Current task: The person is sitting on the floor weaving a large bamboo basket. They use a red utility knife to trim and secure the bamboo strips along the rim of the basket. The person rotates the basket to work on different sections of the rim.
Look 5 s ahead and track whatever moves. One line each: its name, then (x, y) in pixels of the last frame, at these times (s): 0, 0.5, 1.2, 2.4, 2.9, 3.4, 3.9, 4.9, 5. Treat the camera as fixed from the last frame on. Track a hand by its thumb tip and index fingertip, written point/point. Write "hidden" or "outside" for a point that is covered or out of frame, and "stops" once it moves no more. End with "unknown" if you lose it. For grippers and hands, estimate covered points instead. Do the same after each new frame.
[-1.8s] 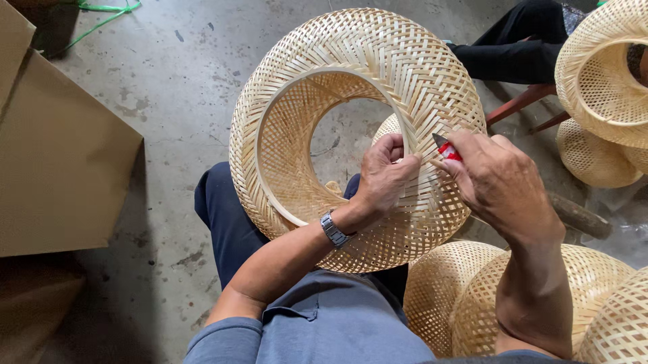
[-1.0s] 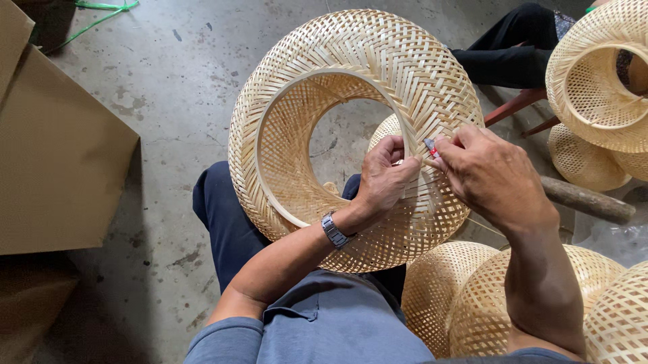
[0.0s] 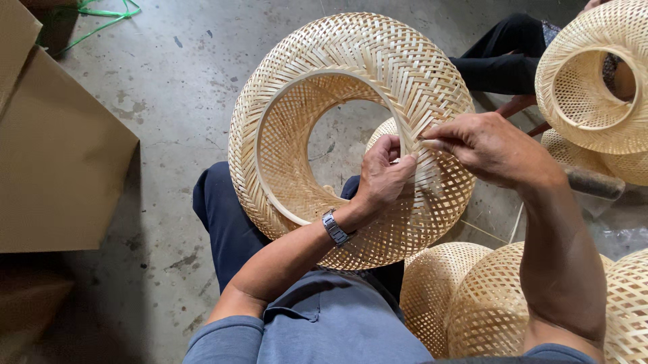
red knife with long wooden handle: (429, 140) (427, 148) (430, 148) (427, 145) (426, 147) (431, 158) (442, 160) (431, 151) (435, 153)
right hand: (435, 149)/(423, 135) (432, 154)/(434, 151) (435, 163)/(428, 146) (432, 158)/(424, 145) (432, 156)/(424, 148) (428, 168)/(427, 146) (429, 174)/(422, 152) (428, 160)/(426, 147) (433, 156)/(431, 143)

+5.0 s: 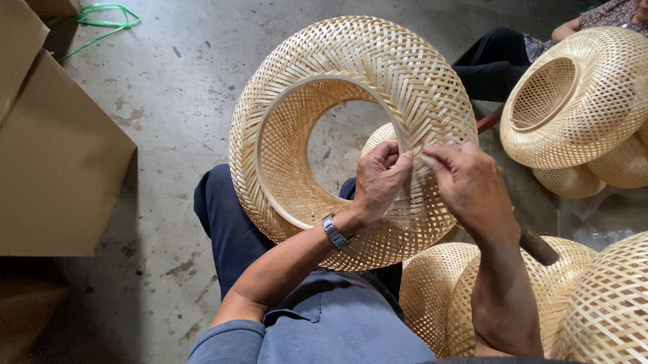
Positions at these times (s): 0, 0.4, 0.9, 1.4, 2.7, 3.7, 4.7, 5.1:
red knife with long wooden handle: (429, 159) (461, 167) (460, 172) (431, 175) (442, 135) (448, 146) (495, 167) (491, 169)
left hand: (409, 153)/(412, 149) (411, 143)/(417, 150) (410, 161)/(419, 146) (410, 162)/(421, 147) (401, 157)/(408, 148) (400, 158)/(404, 159) (396, 180)/(401, 136) (400, 175)/(401, 123)
right hand: (427, 162)/(425, 149) (440, 165)/(446, 140) (434, 173)/(444, 141) (423, 179)/(420, 147) (426, 139)/(428, 114) (428, 157)/(420, 140) (460, 154)/(478, 136) (466, 153)/(475, 137)

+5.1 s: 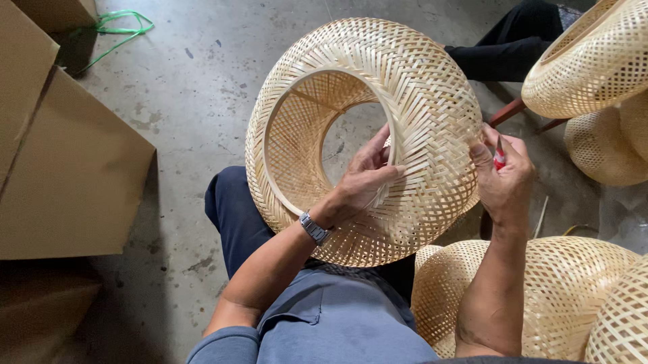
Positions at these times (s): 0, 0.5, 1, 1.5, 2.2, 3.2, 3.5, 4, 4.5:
large woven bamboo basket: (373, 91) (370, 91) (364, 82) stops
red knife with long wooden handle: (499, 161) (488, 156) (475, 150) (461, 173) (438, 170) (422, 159) (420, 158) (431, 169) (452, 160)
left hand: (401, 172)/(401, 116) (400, 170)/(413, 146) (399, 152)/(407, 144) (409, 169)/(407, 137) (409, 170)/(411, 144) (406, 168)/(406, 141) (407, 168)/(408, 145) (403, 164)/(407, 146) (400, 164)/(401, 151)
right hand: (470, 144)/(482, 127) (486, 153)/(494, 122) (463, 152)/(475, 111) (452, 182)/(472, 138) (431, 179)/(439, 146) (423, 175)/(421, 152) (425, 172)/(417, 147) (426, 184)/(429, 158) (433, 173)/(443, 142)

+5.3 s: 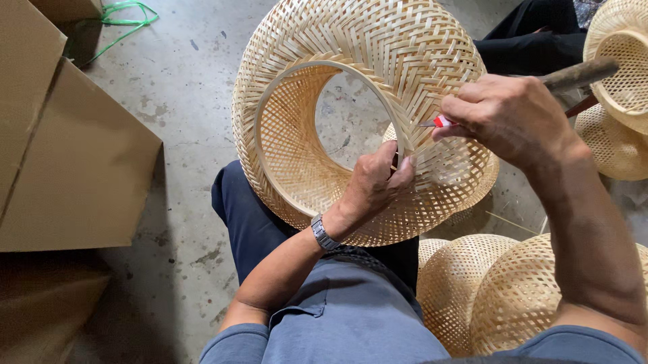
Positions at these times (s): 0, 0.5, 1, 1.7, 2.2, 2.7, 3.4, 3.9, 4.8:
red knife with long wooden handle: (442, 121) (440, 129) (444, 131) (434, 145) (490, 143) (509, 152) (442, 174) (502, 183) (494, 166)
left hand: (412, 159)/(403, 155) (406, 155)/(395, 157) (409, 154)/(400, 157) (408, 155)/(401, 155) (399, 178)/(403, 144) (407, 170)/(414, 126) (400, 164)/(413, 131) (392, 164)/(410, 140) (399, 160)/(409, 129)
right hand: (437, 137)/(450, 111) (447, 120)/(453, 111) (438, 134)/(439, 116) (427, 151)/(419, 137) (458, 133)/(457, 111) (490, 138)/(492, 130) (426, 178)/(424, 146) (475, 168)/(499, 148) (485, 152)/(476, 131)

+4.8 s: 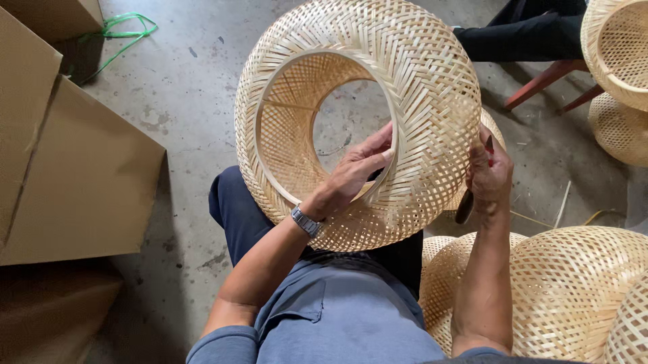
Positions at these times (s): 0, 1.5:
large woven bamboo basket: (367, 73) (370, 86)
left hand: (390, 154)/(400, 121) (383, 194)/(381, 193)
right hand: (477, 140)/(470, 119) (484, 156)/(489, 136)

